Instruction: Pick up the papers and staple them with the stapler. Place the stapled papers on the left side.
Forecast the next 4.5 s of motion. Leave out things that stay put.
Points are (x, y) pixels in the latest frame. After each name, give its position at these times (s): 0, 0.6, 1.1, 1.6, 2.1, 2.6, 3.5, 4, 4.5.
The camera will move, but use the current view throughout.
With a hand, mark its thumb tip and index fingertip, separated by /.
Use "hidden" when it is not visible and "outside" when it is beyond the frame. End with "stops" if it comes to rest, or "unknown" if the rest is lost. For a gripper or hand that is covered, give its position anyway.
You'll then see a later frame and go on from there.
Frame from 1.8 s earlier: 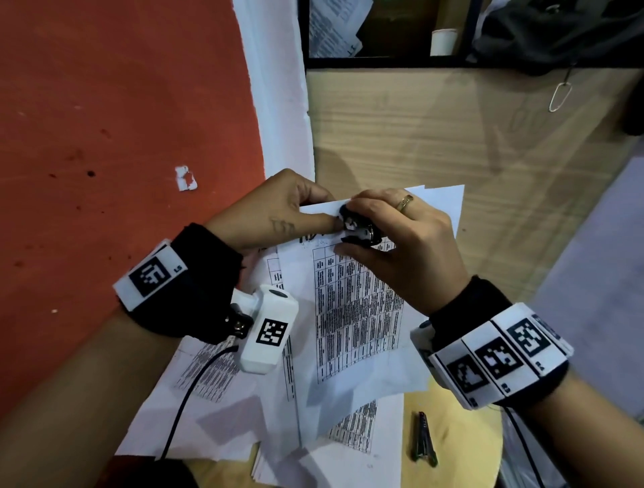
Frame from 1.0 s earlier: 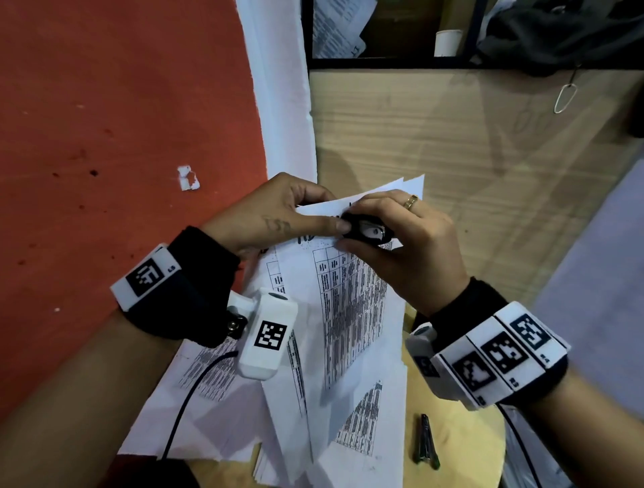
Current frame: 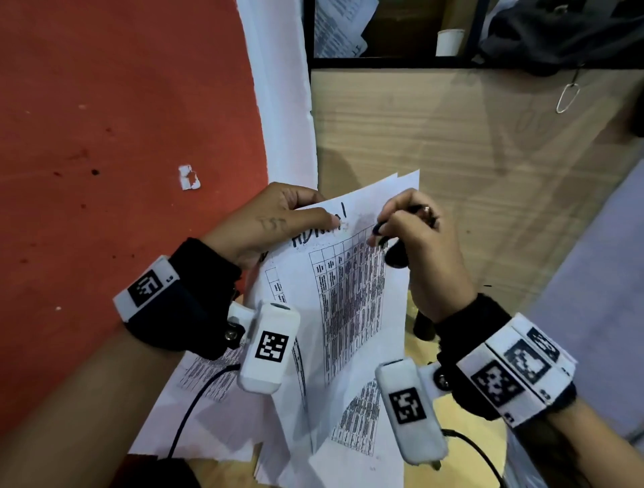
small black stapler-like tool: (401, 241) (370, 230) (366, 229) (391, 236) (396, 269) (365, 280) (377, 423) (370, 424) (372, 425)
printed sheets marked ADMIN: (347, 307) (342, 316) (341, 316) (341, 309) (317, 291) (282, 288) (234, 356) (221, 416) (221, 416)
left hand: (344, 230)/(344, 230) (349, 221)/(340, 233) (343, 223)/(332, 241) (334, 224)/(327, 232) (306, 223)/(301, 232) (252, 217)/(250, 203) (203, 351)/(183, 338) (297, 367)/(293, 359) (338, 370)/(319, 369)
right hand: (380, 224)/(382, 219) (343, 227)/(341, 227) (339, 232)/(337, 233) (356, 243)/(353, 243) (360, 275)/(375, 246) (340, 271)/(350, 271) (366, 430)/(372, 438) stops

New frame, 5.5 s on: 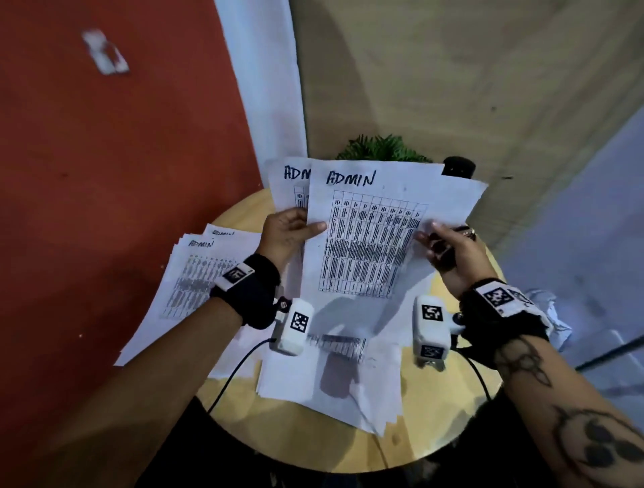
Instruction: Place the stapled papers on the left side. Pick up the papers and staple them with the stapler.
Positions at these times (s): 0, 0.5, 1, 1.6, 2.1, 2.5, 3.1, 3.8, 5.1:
small black stapler-like tool: (451, 248) (495, 206) (584, 169) outside outside outside outside outside (392, 71)
printed sheets marked ADMIN: (367, 252) (370, 208) (399, 192) (361, 181) (341, 193) (370, 223) (372, 234) (395, 218) (323, 176)
left hand: (322, 231)/(316, 228) (285, 134)/(209, 91) (312, 51)/(305, 31) (302, 41)/(292, 42) (273, 3)/outside outside outside outside (266, 56)/(274, 36)
right hand: (431, 225)/(440, 224) (474, 177)/(476, 175) (531, 124)/(560, 130) outside (280, 53)/outside (295, 40)/outside (301, 34)/outside (285, 34)/outside (364, 129)/(356, 57)

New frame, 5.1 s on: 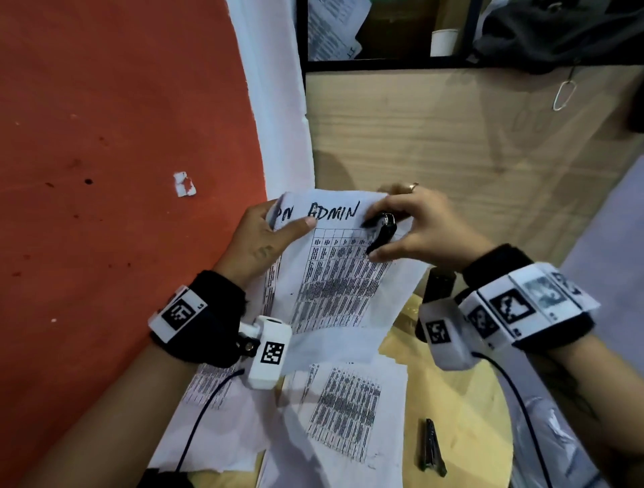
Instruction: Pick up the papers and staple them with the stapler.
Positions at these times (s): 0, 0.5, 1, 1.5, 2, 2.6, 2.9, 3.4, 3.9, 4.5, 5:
small black stapler-like tool: (382, 229) (382, 232) (369, 230) (366, 232) (360, 234) (371, 231) (377, 226) (374, 213) (414, 286) (378, 292) (367, 283)
printed sheets marked ADMIN: (340, 284) (345, 289) (366, 323) (368, 326) (364, 328) (367, 339) (382, 338) (355, 316) (325, 312) (310, 302) (311, 305)
left hand: (314, 220)/(320, 212) (343, 217)/(329, 209) (353, 231)/(345, 238) (360, 222)/(349, 220) (348, 233)/(343, 230) (342, 227)/(343, 222) (347, 226)/(352, 220) (359, 215)/(342, 220) (319, 221)/(309, 220) (301, 241)/(305, 230) (251, 266)/(275, 278)
right hand: (367, 258)/(362, 220) (365, 261)/(360, 219) (352, 249)/(355, 206) (350, 241)/(352, 206) (346, 240)/(344, 214) (344, 244)/(351, 213) (348, 240)/(357, 202) (342, 226)/(355, 204) (389, 294)/(397, 281) (386, 305)/(362, 281) (374, 294)/(359, 275)

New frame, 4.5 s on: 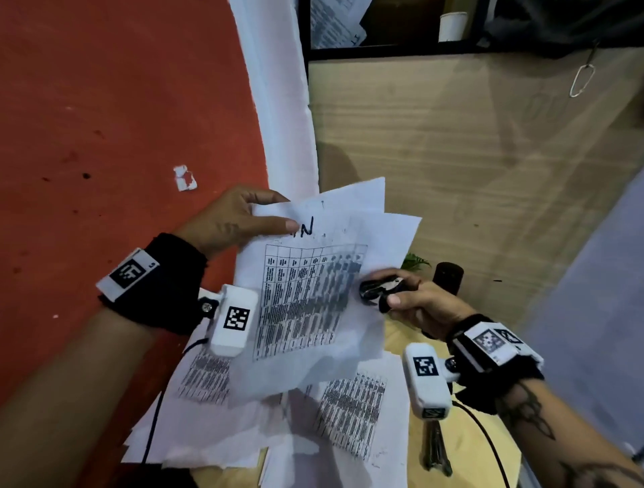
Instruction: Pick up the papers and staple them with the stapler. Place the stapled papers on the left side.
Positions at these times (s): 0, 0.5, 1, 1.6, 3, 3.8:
small black stapler-like tool: (382, 291) (371, 281) (370, 350) (368, 425) (366, 426) (404, 375)
printed sheets marked ADMIN: (310, 302) (309, 303) (233, 339) (228, 369) (223, 384) (223, 384)
printed sheets marked ADMIN: (349, 421) (349, 421) (349, 421) (349, 421) (349, 421) (346, 372)
left hand: (301, 237)/(305, 226) (249, 263)/(275, 275) (214, 320)/(196, 312) (214, 345)/(198, 330) (342, 380)/(317, 373) (319, 343)/(316, 341)
right hand: (391, 305)/(365, 279) (378, 293)/(362, 272) (365, 349)/(370, 345) (365, 418)/(361, 423) (362, 416)/(365, 425) (396, 370)/(400, 369)

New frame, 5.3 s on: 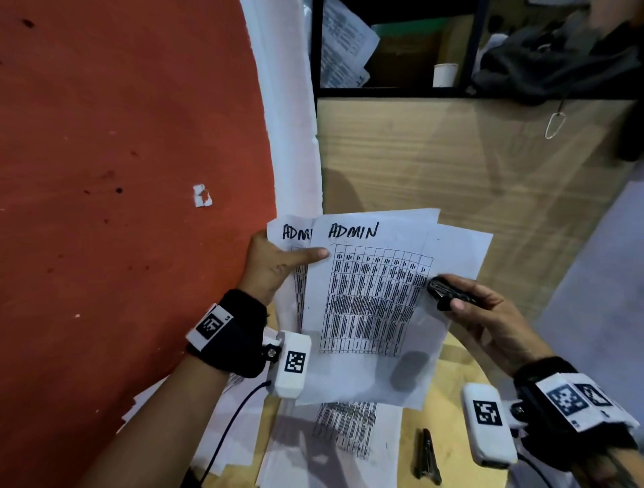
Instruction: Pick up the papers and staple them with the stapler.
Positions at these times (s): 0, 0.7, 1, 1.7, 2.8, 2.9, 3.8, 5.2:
small black stapler-like tool: (449, 293) (397, 256) (359, 256) (359, 259) (372, 251) (379, 249) (359, 256) (354, 251)
printed sheets marked ADMIN: (370, 307) (362, 317) (365, 335) (371, 348) (378, 333) (362, 314) (329, 310) (368, 332)
left hand: (324, 257)/(315, 232) (339, 243)/(304, 236) (352, 238)/(330, 230) (348, 253)/(342, 230) (343, 247)/(337, 238) (334, 237)/(324, 238) (305, 253)/(298, 240) (346, 243)/(322, 247)
right hand: (466, 319)/(445, 280) (374, 273)/(387, 232) (347, 265)/(346, 231) (353, 262)/(346, 242) (348, 262)/(353, 234) (353, 258)/(361, 234) (344, 276)/(344, 245) (344, 260)/(344, 226)

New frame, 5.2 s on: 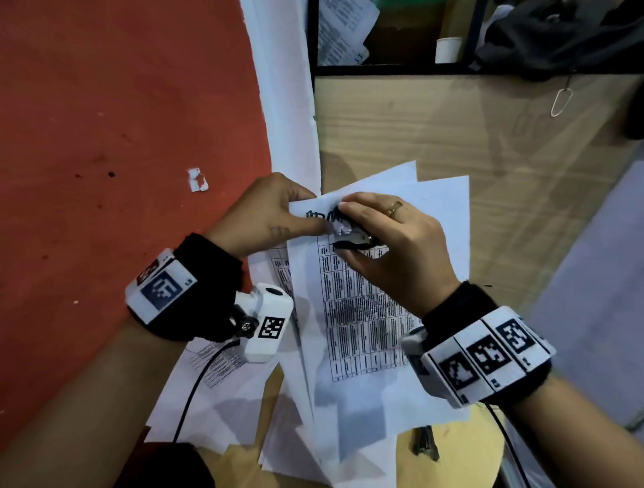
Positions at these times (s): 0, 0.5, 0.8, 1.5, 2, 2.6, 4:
small black stapler-like tool: (353, 231) (349, 237) (344, 243) (359, 234) (363, 224) (401, 270) (377, 381)
printed sheets marked ADMIN: (367, 314) (370, 322) (364, 325) (373, 329) (368, 320) (336, 302) (215, 337)
left hand: (344, 224)/(320, 228) (338, 232)/(327, 238) (328, 239)/(322, 239) (335, 229)/(335, 224) (349, 228)/(345, 212) (307, 222)/(303, 214) (201, 311)/(197, 303)
right hand: (342, 241)/(343, 206) (342, 239)/(333, 215) (335, 239)/(328, 224) (337, 242)/(340, 218) (332, 228)/(344, 207) (372, 277)/(388, 259) (374, 368)/(367, 372)

